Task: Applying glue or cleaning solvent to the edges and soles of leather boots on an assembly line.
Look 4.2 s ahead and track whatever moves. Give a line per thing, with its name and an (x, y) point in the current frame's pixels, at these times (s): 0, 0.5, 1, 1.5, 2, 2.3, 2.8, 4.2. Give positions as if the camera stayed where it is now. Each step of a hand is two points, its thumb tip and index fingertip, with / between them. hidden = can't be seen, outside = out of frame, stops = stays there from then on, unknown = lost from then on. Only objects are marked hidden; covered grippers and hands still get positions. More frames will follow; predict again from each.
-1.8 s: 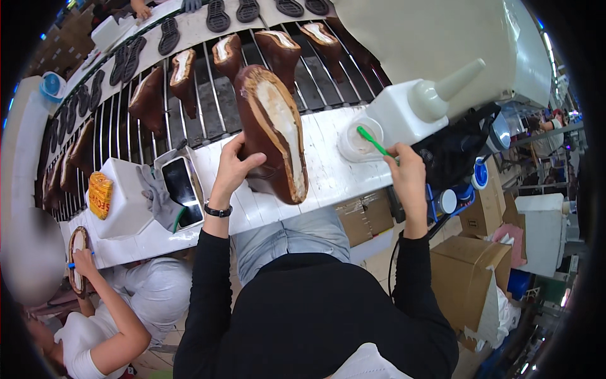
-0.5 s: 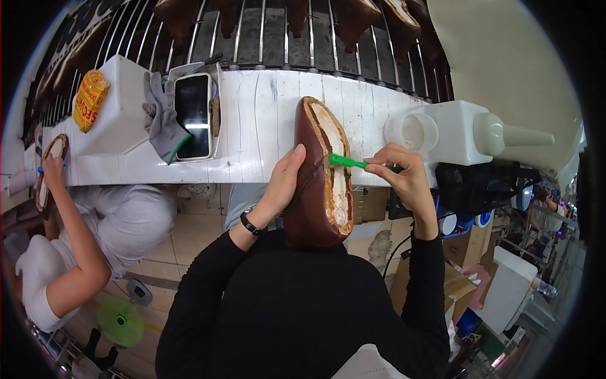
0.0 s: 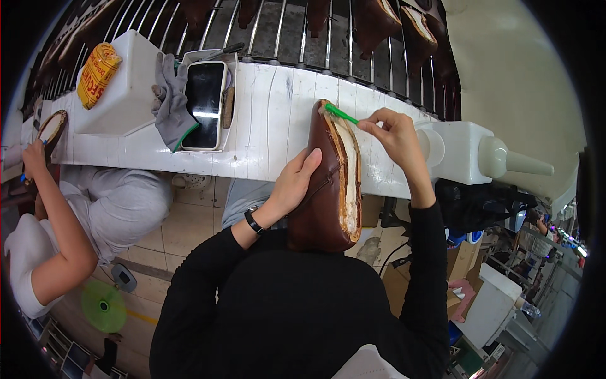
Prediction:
green toothbrush: (348, 117) (360, 135) (360, 138) (365, 207) (369, 221) (368, 165) (377, 165) (378, 209)
left hand: (314, 151)/(324, 158) (313, 150)/(322, 162) (314, 150)/(326, 160) (314, 149)/(326, 157) (313, 149)/(324, 158) (316, 144)/(324, 157) (321, 138)/(328, 151) (341, 142)/(351, 156)
right hand: (362, 125)/(367, 126) (369, 132)/(374, 134) (371, 140)/(376, 140) (379, 197)/(379, 192) (379, 221)/(380, 221) (382, 177)/(384, 178) (391, 184)/(392, 182) (393, 210)/(393, 200)

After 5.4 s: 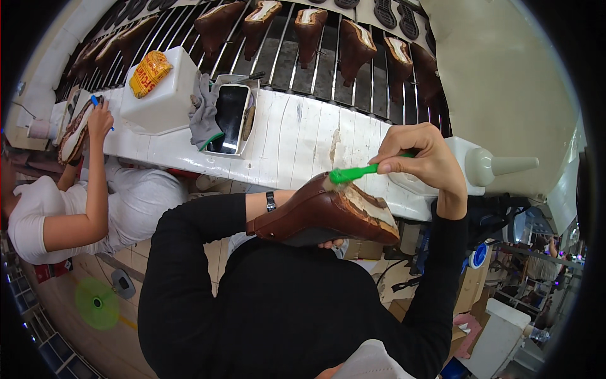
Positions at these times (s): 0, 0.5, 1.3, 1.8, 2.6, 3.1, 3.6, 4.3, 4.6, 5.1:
green toothbrush: (365, 171) (383, 192) (371, 132) (361, 153) (354, 169) (368, 181) (359, 157) (388, 136) (400, 134) (396, 125)
brown leather boot: (324, 211) (326, 214) (315, 164) (318, 167) (319, 164) (309, 148) (310, 152) (313, 109) (315, 151) (309, 139)
left hand: (367, 186)/(377, 203) (351, 190)/(365, 210) (322, 174)/(307, 155) (322, 176)/(310, 159) (326, 173)/(315, 150) (309, 160)/(315, 124) (323, 174)/(304, 131) (321, 127)/(293, 87) (320, 130)/(301, 111) (299, 189)/(306, 143)
right hand: (380, 179)/(381, 168) (394, 178)/(390, 171) (377, 145)/(377, 145) (369, 163)/(367, 165) (361, 186)/(363, 183) (376, 193)/(377, 185) (381, 193)/(383, 191) (393, 155)/(382, 154) (405, 148)/(389, 142) (401, 137)/(386, 132)

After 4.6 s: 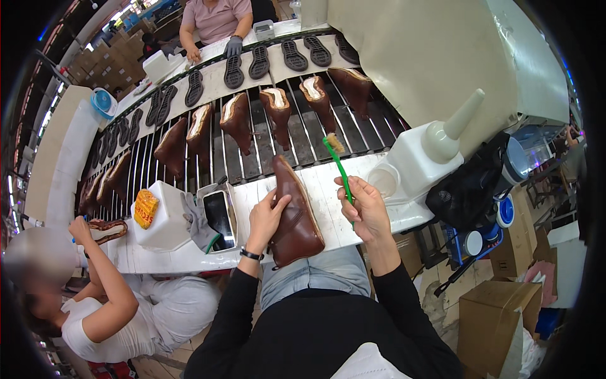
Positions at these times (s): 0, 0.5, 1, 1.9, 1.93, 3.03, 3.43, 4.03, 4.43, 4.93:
green toothbrush: (340, 170) (338, 162) (331, 184) (344, 195) (344, 194) (338, 202) (342, 178) (348, 143) (331, 73) (291, 108)
brown leather boot: (294, 216) (282, 210) (227, 194) (141, 160) stops
brown leather boot: (200, 132) (200, 132) (200, 132) (200, 132) (200, 132) (190, 120) (171, 105) (213, 76) (219, 207) (246, 219)
left hand: (288, 198)/(271, 189) (297, 252)/(281, 215) (228, 206)/(223, 201) (145, 176)/(138, 177) (146, 181)/(140, 181) (204, 127)/(174, 116) (183, 98)/(141, 92) (152, 105)/(168, 87) (258, 204)/(213, 154) (285, 218)/(262, 192)
right hand: (350, 179)/(336, 182) (347, 169)/(334, 172) (335, 193)/(325, 194) (345, 206)/(342, 206) (345, 206)/(342, 207) (339, 213)/(337, 209) (325, 189)/(324, 187) (279, 118)/(305, 81) (293, 117)/(283, 95) (281, 135)/(284, 135)

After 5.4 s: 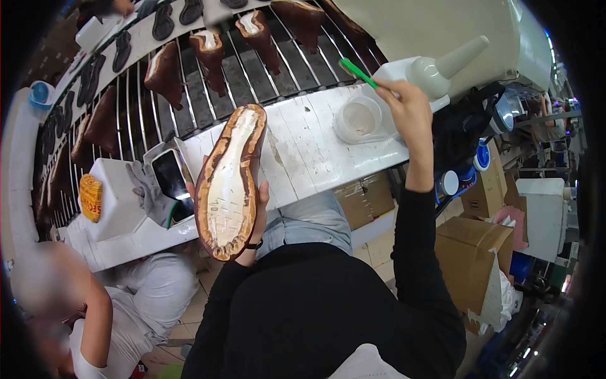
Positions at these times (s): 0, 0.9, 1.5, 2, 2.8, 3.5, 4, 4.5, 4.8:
green toothbrush: (363, 76) (372, 128) (307, 208) (301, 132) (300, 119) (308, 215) (301, 200) (305, 212) (290, 179)
brown leather boot: (230, 183) (259, 191) (287, 185) (293, 184) (295, 180) (290, 182) (284, 177) (283, 190) (279, 169)
left hand: (270, 185)/(215, 162) (296, 210)/(258, 169) (313, 200)/(259, 192) (320, 198)/(273, 194) (321, 194)/(269, 179) (313, 194)/(261, 177) (310, 182)/(253, 151) (303, 212)/(266, 152) (286, 213)/(281, 135)
right hand: (372, 90)/(374, 86) (377, 142)/(380, 139) (318, 204)/(314, 194) (315, 140)/(319, 140) (316, 125)/(323, 133) (324, 215)/(319, 206) (317, 195)/(318, 191) (319, 212)/(317, 201) (308, 183)/(303, 168)

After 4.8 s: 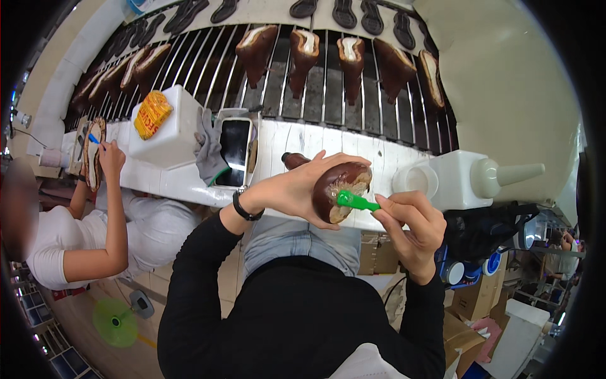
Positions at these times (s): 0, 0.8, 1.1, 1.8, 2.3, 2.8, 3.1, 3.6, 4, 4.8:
green toothbrush: (363, 203) (368, 181) (425, 184) (415, 192) (355, 191) (351, 168) (360, 190) (356, 187) (356, 241) (357, 238)
brown leather boot: (339, 189) (348, 149) (343, 154) (328, 219) stops
left hand: (334, 228)/(365, 164) (321, 163)/(356, 144) (338, 150)/(342, 135) (315, 185)/(330, 193) (319, 188)/(334, 198) stops
right hand: (373, 213)/(379, 200) (391, 179)/(398, 173) (431, 201)/(435, 195) (417, 203)/(411, 198) (364, 195)/(370, 196) (360, 172)/(366, 175) (369, 188)/(374, 190) (366, 188)/(373, 189) (367, 233)/(371, 230) (371, 238)/(376, 235)

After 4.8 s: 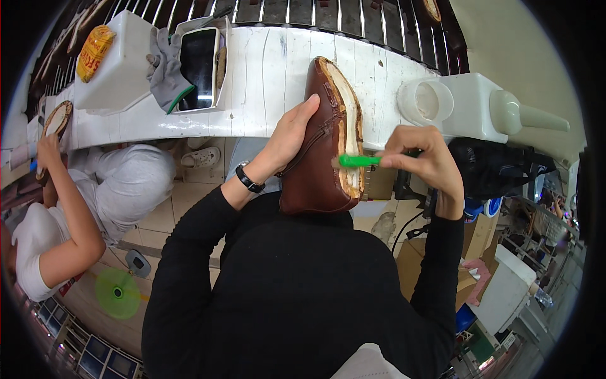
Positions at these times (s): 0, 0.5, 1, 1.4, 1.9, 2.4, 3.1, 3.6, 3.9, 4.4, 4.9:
green toothbrush: (365, 161) (382, 169) (384, 142) (389, 159) (377, 119) (383, 142) (474, 34) (369, 37) (349, 88) (419, 91) (428, 98)
brown leather boot: (325, 142) (333, 150) (336, 170) (331, 175) (335, 146) (335, 167) (342, 76) (310, 92) (312, 89) (311, 91) (309, 84)
left hand: (314, 97)/(331, 108) (338, 88)/(356, 110) (380, 147)/(395, 168) (361, 169)/(378, 185) (350, 92)/(373, 114) (351, 143)/(371, 162) (307, 56)/(325, 51) (317, 101)/(299, 76) (327, 108)/(300, 77) (328, 105)/(310, 63) (322, 86)/(295, 51)
right hand: (382, 161)/(389, 157) (400, 174)/(400, 159) (398, 150)/(399, 132) (400, 159)/(405, 143) (397, 128)/(403, 119) (398, 150)/(400, 133) (482, 62)/(482, 56) (378, 54)/(379, 55) (363, 101)/(365, 97) (418, 112)/(417, 104) (426, 118)/(421, 111)

